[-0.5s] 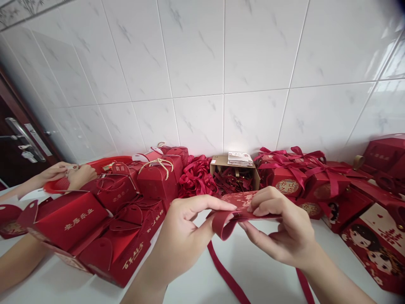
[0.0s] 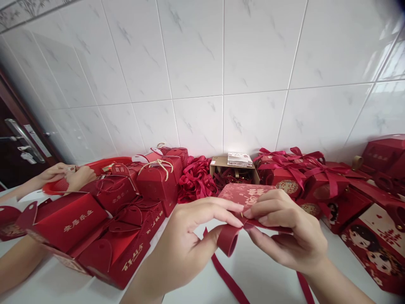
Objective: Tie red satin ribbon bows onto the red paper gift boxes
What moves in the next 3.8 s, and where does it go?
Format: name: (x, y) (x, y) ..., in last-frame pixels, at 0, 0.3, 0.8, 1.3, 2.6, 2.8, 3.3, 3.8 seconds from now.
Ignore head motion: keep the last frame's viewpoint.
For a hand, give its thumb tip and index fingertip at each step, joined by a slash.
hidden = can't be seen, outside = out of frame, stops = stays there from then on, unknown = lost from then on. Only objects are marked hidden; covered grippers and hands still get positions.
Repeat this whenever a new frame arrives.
red patterned gift box with strap handle: (247, 203) (246, 202) (236, 230) (236, 230) (226, 250) (225, 252) (227, 252) (228, 246)
left hand: (225, 228)/(245, 229) (224, 226)/(244, 223) (220, 210)/(225, 198) (222, 211)/(224, 201) (212, 212)/(229, 210) (216, 213)/(232, 212) (218, 214)/(234, 215) (214, 211)/(229, 211)
right hand: (252, 223)/(264, 232) (253, 223)/(266, 233) (238, 217)/(235, 205) (238, 217)/(240, 217) (226, 223)/(219, 218) (221, 225)/(220, 220) (228, 222)/(222, 220) (227, 219)/(222, 217)

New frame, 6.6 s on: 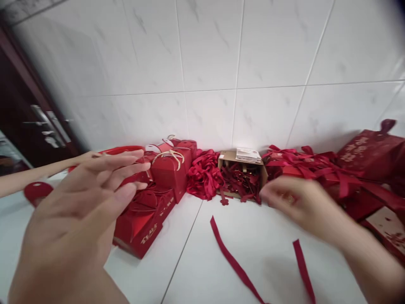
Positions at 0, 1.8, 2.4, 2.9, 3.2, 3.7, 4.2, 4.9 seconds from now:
small red gift box with cord handle: (135, 231) hidden (224, 238) (228, 233) (225, 232) (238, 238) (241, 242) (241, 240)
red satin ribbon: (239, 270) (301, 261) (288, 253) (279, 234) (271, 239) (262, 244) (263, 246) (255, 227)
right hand: (271, 190)/(270, 189) (249, 211)/(241, 214) (239, 218)/(229, 216) (249, 198)/(246, 202) unknown

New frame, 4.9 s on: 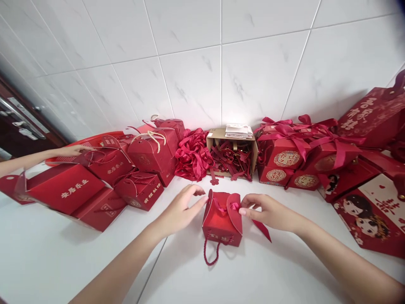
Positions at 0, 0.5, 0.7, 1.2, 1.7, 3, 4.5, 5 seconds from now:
small red gift box with cord handle: (223, 220) (223, 227) (225, 227) (228, 227) (227, 227) (226, 240) (226, 232) (227, 229)
red satin ribbon: (235, 207) (239, 211) (240, 211) (238, 214) (234, 216) (239, 212) (224, 205) (228, 217)
left hand: (203, 198)/(202, 199) (199, 206)/(187, 219) (201, 207)/(192, 215) (205, 211)/(187, 224) (208, 207)/(193, 222) (195, 156)/(207, 158) (161, 192)/(163, 171) (210, 214)/(203, 214)
right hand: (239, 211)/(246, 217) (255, 203)/(269, 211) (258, 209)/(267, 213) (264, 207)/(272, 211) (259, 220)/(269, 219) (281, 156)/(274, 157) (287, 203)/(288, 211) (251, 215)/(256, 219)

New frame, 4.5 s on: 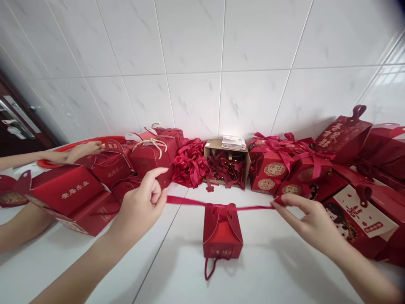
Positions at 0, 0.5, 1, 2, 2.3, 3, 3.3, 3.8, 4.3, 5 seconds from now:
red satin ribbon: (221, 207) (224, 219) (224, 222) (225, 222) (236, 224) (242, 220) (234, 219) (224, 210) stops
left hand: (165, 194)/(168, 175) (207, 216)/(201, 217) (220, 224)/(207, 218) (208, 218)/(204, 209) (230, 230)/(232, 223) (220, 213)/(227, 216) (221, 214)/(225, 216) (212, 204)/(212, 201) (210, 204)/(210, 202) (214, 206)/(214, 199)
right hand: (275, 206)/(275, 214) (245, 217)/(248, 222) (229, 225)/(242, 227) (238, 215)/(256, 228) (244, 217)/(246, 222) (252, 220)/(250, 215) (242, 218)/(241, 217) (229, 212)/(222, 208) (229, 216)/(226, 206) (230, 215)/(227, 201)

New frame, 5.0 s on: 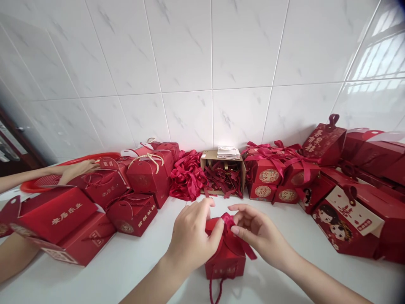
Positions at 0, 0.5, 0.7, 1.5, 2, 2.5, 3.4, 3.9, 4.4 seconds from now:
small red gift box with cord handle: (225, 251) (225, 251) (225, 250) (226, 248) (227, 257) (222, 260) (224, 261) (225, 263) (227, 263)
red satin ribbon: (227, 222) (227, 222) (227, 224) (225, 226) (224, 231) (224, 230) (228, 232) (228, 230) (224, 232)
left hand: (216, 218)/(215, 211) (214, 217)/(212, 207) (215, 235)/(214, 226) (214, 231)/(203, 238) (214, 230)/(223, 240) (225, 200)/(222, 203) (221, 236)/(221, 231) (224, 232)/(216, 234) (222, 236)/(223, 231)
right hand: (232, 226)/(228, 211) (224, 225)/(221, 231) (226, 225)/(226, 233) (229, 227)/(228, 236) (230, 236)/(224, 242) (222, 242)/(237, 257) (227, 228)/(229, 244) (227, 235)/(230, 232) (228, 240)/(221, 233)

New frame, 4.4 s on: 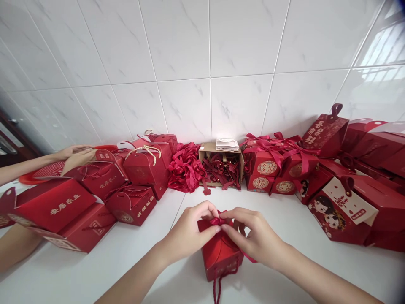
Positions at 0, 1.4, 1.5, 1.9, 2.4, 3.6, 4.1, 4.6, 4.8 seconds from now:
small red gift box with cord handle: (221, 250) (220, 250) (219, 250) (221, 254) (218, 257) (217, 259) (216, 263) stops
red satin ribbon: (220, 221) (222, 224) (222, 227) (223, 232) (222, 237) (220, 246) (219, 246) (220, 249) (220, 249)
left hand: (218, 226)/(219, 221) (216, 227)/(218, 230) (216, 228)/(217, 231) (216, 235)/(219, 231) (213, 238)/(217, 234) (215, 226)/(216, 228) (210, 235)/(212, 230) (210, 242)/(211, 238) (210, 242)/(212, 244)
right hand: (223, 229)/(217, 222) (233, 221)/(228, 222) (234, 226)/(226, 221) (235, 230)/(230, 219) (229, 230)/(220, 212) (235, 257)/(207, 258) (236, 257)/(208, 265) stops

